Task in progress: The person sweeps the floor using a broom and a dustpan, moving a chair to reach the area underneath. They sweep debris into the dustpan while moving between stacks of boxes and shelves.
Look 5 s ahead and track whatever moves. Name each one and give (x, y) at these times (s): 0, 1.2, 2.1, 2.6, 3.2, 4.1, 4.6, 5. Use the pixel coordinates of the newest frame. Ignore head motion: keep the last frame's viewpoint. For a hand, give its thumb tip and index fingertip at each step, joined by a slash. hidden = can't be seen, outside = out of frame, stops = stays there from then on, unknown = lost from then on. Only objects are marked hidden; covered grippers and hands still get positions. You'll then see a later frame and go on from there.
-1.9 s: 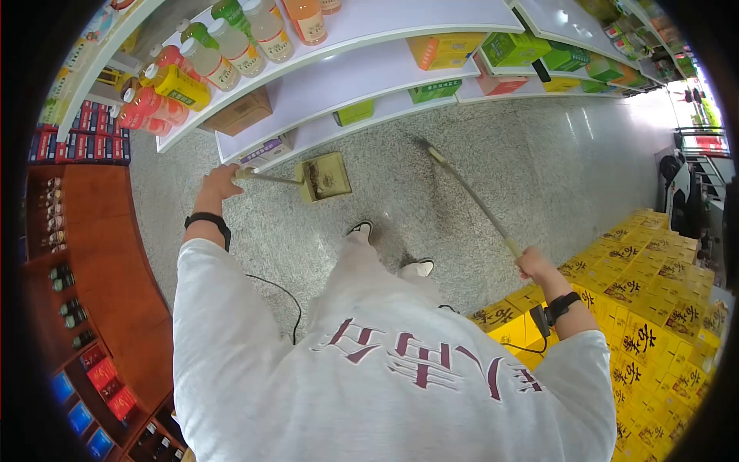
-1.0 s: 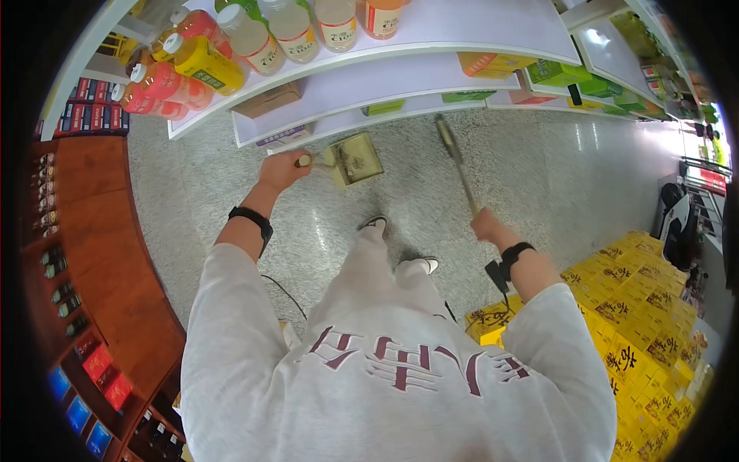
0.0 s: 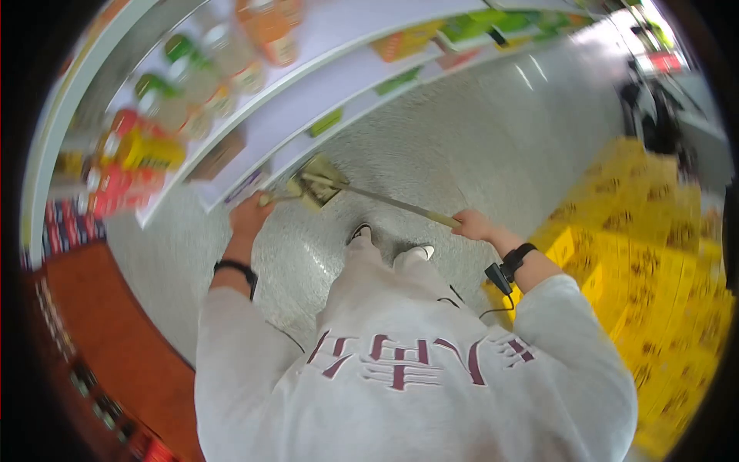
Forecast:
long-handled pale green broom: (375, 198) (538, 252) (515, 234) (500, 276) (478, 364) (490, 358) (504, 343) (536, 314)
pale green dustpan with upright handle: (316, 182) (476, 212) (504, 194) (487, 222) (496, 301) (496, 325) (514, 312) (549, 263)
left hand: (272, 203)/(265, 195) (446, 181)/(438, 164) (492, 167)/(487, 154) (491, 170)/(487, 156) (524, 261)/(529, 247) (521, 293)/(525, 279) (527, 285)/(529, 273) (555, 229)/(555, 218)
right hand: (452, 231)/(451, 226) (519, 289)/(517, 288) (497, 293)/(495, 290) (477, 323)/(474, 320) (443, 373)/(440, 371) (456, 374)/(454, 370) (467, 380)/(466, 372) (510, 350)/(509, 350)

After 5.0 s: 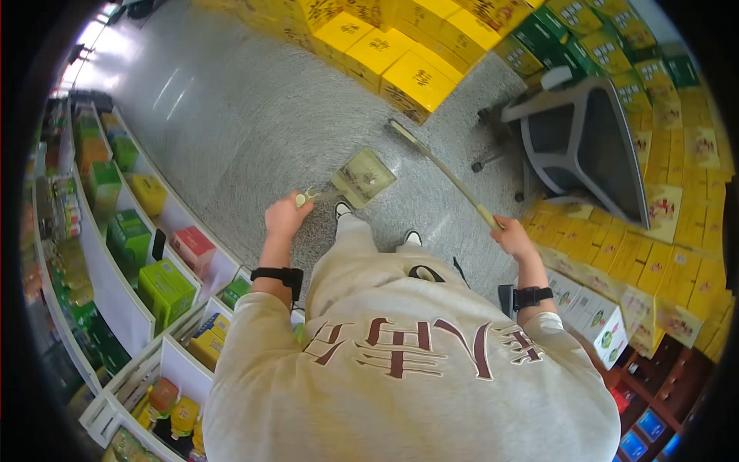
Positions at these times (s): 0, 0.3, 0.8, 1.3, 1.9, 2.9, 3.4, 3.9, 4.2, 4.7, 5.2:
long-handled pale green broom: (442, 167) (392, 142) (314, 163) (305, 163) (307, 165) (252, 182) (250, 246) (251, 240) (239, 232) (245, 237) (206, 167)
pale green dustpan with upright handle: (363, 178) (286, 169) (255, 176) (249, 182) (248, 187) (235, 279) (236, 292) (235, 293) (232, 297) (229, 291) (204, 250)
left hand: (312, 203)/(298, 201) (258, 191)/(249, 189) (240, 189)/(234, 186) (239, 187)/(232, 186) (240, 190)/(233, 189) (241, 314)/(243, 321) (246, 315)/(247, 322) (243, 313)/(243, 320) (238, 314)/(238, 320) (235, 315)/(235, 322) (212, 293)/(213, 302)
right hand: (492, 233)/(493, 217) (423, 181)/(426, 178) (377, 184)/(375, 179) (365, 178)/(365, 176) (378, 181)/(378, 180) (298, 161)/(306, 155) (271, 196)/(274, 189) (275, 200)/(277, 192) (270, 190)/(266, 178) (258, 186)/(263, 176) (227, 113)/(227, 113)

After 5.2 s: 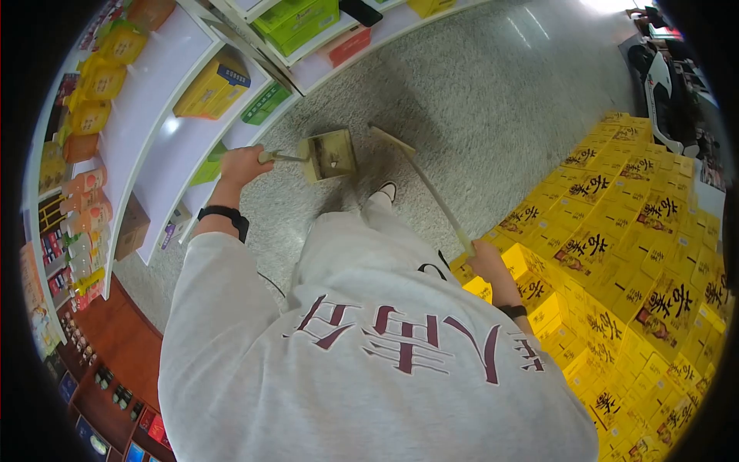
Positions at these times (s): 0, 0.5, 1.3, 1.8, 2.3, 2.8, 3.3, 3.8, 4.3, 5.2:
long-handled pale green broom: (428, 186) (456, 123) (410, 80) (418, 87) (440, 102) (527, 200) (540, 246) (547, 189) (547, 166) (536, 144)
pale green dustpan with upright handle: (328, 156) (369, 107) (377, 57) (379, 55) (406, 66) (473, 110) (540, 168) (542, 155) (545, 137) (526, 83)
left hand: (270, 165)/(259, 158) (321, 100)/(310, 93) (369, 54)/(354, 50) (369, 57)/(356, 53) (376, 56)/(363, 52) (424, 80)/(409, 69) (532, 131)/(528, 118) (537, 118)/(534, 106) (537, 114)/(532, 103) (507, 48)/(502, 38)
right hand: (469, 259)/(471, 249) (486, 186)/(488, 184) (455, 136)/(457, 141) (457, 142)/(458, 146) (461, 164)/(462, 166) (519, 269)/(516, 265) (516, 271)/(514, 273) (530, 237)/(525, 234) (530, 212)/(527, 213) (523, 180)/(523, 186)

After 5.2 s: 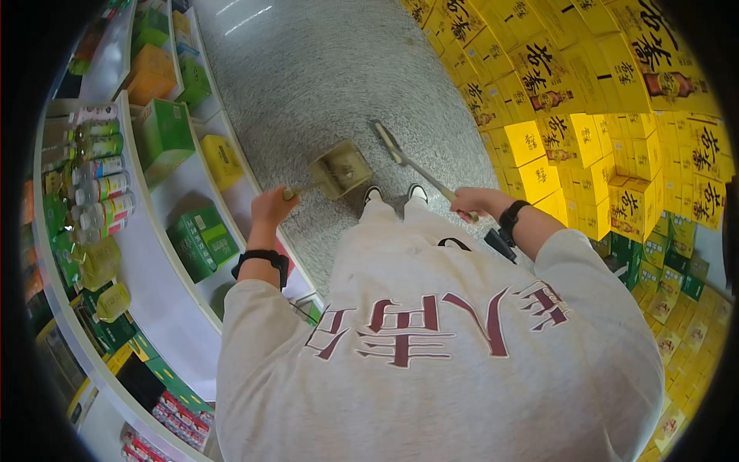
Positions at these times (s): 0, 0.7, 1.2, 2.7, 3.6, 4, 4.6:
long-handled pale green broom: (416, 169) (382, 171) (373, 170) (293, 163) (326, 147) (426, 59) (488, 42)
pale green dustpan with upright handle: (339, 170) (325, 174) (325, 179) (293, 199) (304, 180) (334, 129) (399, 35)
left hand: (297, 197)/(284, 198) (295, 196)/(283, 197) (295, 201)/(284, 200) (262, 254)/(263, 265) (266, 255)/(261, 263) (278, 178)/(268, 189) (341, 38)/(321, 42)
right hand: (454, 210)/(460, 214) (445, 205)/(448, 207) (440, 198)/(445, 195) (339, 190)/(338, 187) (372, 155)/(372, 155) (493, 92)/(473, 87) (505, 79)/(504, 78)

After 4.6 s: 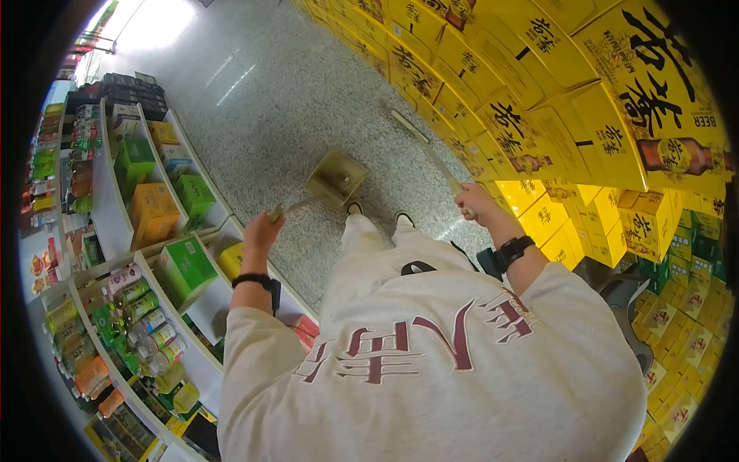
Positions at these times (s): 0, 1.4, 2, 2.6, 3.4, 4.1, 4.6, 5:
long-handled pale green broom: (430, 154) (334, 158) (331, 165) (359, 138) (282, 189) (262, 210) (251, 207) (262, 219)
pale green dustpan with upright handle: (337, 178) (287, 157) (280, 161) (288, 168) (249, 219) (230, 243) (230, 247) (229, 250)
left hand: (282, 216)/(269, 220) (276, 170)/(268, 171) (275, 173)/(267, 173) (253, 215)/(243, 220) (226, 244)/(220, 246) (225, 254)/(219, 255) stops
right hand: (454, 201)/(454, 195) (377, 189)/(379, 186) (383, 207)/(383, 195) (408, 167)/(403, 159) (323, 201)/(323, 197) (295, 221)/(296, 216) (293, 218)/(294, 213) (298, 212)/(299, 210)

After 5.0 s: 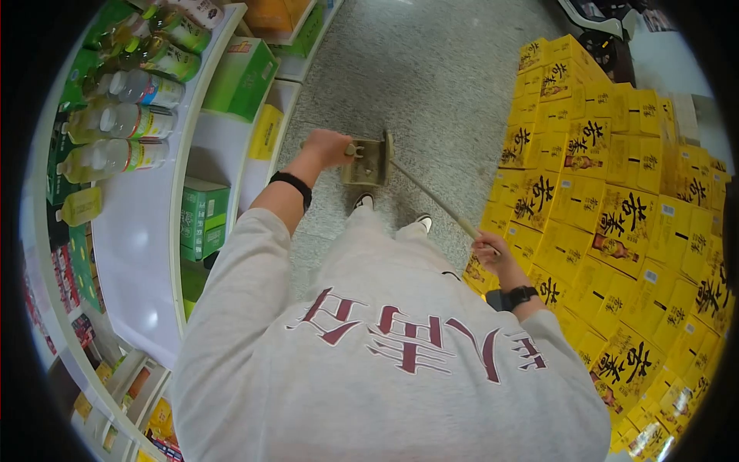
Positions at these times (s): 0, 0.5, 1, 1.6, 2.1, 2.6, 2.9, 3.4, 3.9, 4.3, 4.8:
long-handled pale green broom: (425, 188) (401, 128) (342, 140) (371, 153) (504, 170) (554, 183) (551, 164) (532, 119) (530, 118) (539, 123) (526, 119)
pale green dustpan with upright handle: (364, 163) (317, 169) (290, 169) (344, 163) (392, 153) (505, 127) (521, 108) (519, 84) (516, 78) (506, 73) (462, 49)
left hand: (348, 159)/(341, 149) (284, 204)/(275, 209) (270, 191)/(259, 197) (277, 188)/(265, 194) (324, 164)/(306, 166) (471, 101)/(460, 89) (503, 89)/(494, 79) (513, 76)/(504, 68) (512, 75)/(505, 68) (491, 62)/(484, 56) (429, 31)/(419, 27)
right hand: (476, 240)/(471, 234) (449, 187)/(443, 171) (383, 178)/(380, 176) (393, 196)/(392, 193) (528, 227)/(517, 212) (541, 219)/(541, 218) (539, 197)/(541, 197) (541, 163)/(541, 164) (529, 154)/(530, 156) (560, 173)/(559, 175) (536, 147)/(537, 150)

